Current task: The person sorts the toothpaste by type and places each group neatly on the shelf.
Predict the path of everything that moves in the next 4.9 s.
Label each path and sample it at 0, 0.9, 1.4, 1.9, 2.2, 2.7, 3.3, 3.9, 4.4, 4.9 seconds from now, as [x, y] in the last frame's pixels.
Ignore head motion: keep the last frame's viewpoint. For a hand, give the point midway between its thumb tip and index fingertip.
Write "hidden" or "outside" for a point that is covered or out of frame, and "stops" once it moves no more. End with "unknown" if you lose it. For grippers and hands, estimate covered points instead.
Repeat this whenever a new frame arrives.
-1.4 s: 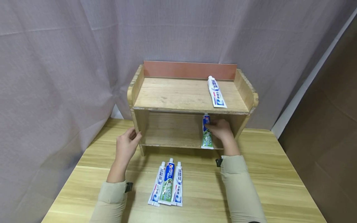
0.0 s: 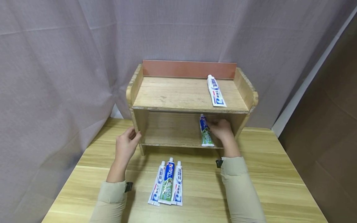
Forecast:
right hand: [214, 123] [217, 124] [218, 130] [219, 135] [219, 136] [219, 137] [218, 137] [204, 141] [190, 152] [185, 165]

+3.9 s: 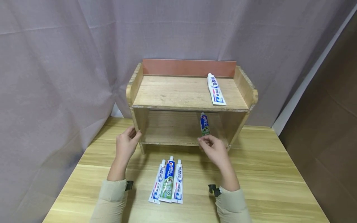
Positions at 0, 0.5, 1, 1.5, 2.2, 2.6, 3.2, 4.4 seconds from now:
white toothpaste tube: [178, 182] [178, 182] [178, 182] [178, 182] [187, 184] [189, 186] [189, 183] [194, 171]
left hand: [147, 128] [147, 128] [148, 134] stops
right hand: [204, 140] [190, 150] [186, 163] [186, 175] [189, 179] [191, 183] [192, 177] [197, 165]

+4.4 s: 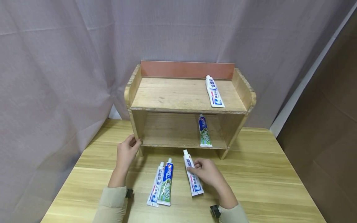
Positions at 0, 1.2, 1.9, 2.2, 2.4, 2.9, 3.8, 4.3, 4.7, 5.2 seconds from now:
white toothpaste tube: [192, 173] [194, 162] [194, 160] [196, 160] [196, 161] [196, 160] [196, 152] [196, 143] [195, 137] [192, 126]
left hand: [147, 138] [147, 138] [147, 137] [146, 134] [145, 130] stops
right hand: [196, 167] [198, 157] [198, 155] [199, 155] [200, 155] [200, 155] [201, 147] [200, 139] [200, 133] [197, 122]

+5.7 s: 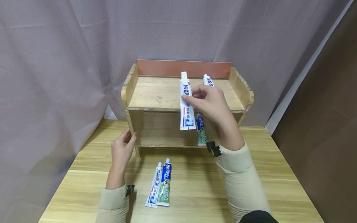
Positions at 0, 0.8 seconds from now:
white toothpaste tube: [187, 102] [186, 87]
right hand: [192, 97] [192, 83]

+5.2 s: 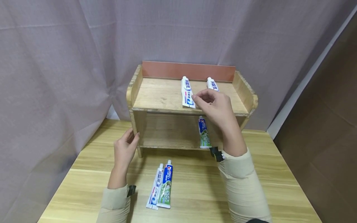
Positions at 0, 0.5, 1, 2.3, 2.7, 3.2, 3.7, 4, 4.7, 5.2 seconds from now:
right hand: [201, 97] [200, 102] [199, 112] [188, 140] [185, 151] [179, 162] [179, 168] [177, 173] [176, 177] [175, 178]

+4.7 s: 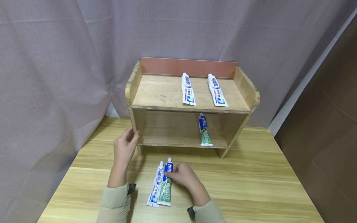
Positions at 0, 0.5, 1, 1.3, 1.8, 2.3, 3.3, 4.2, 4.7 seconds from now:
blue and green toothpaste tube: [167, 182] [166, 182] [171, 182] [172, 182] [172, 182] [172, 183] [173, 178] [176, 171] [177, 167]
right hand: [176, 175] [175, 176] [177, 176] [178, 176] [179, 176] [179, 176] [180, 172] [183, 165] [184, 162]

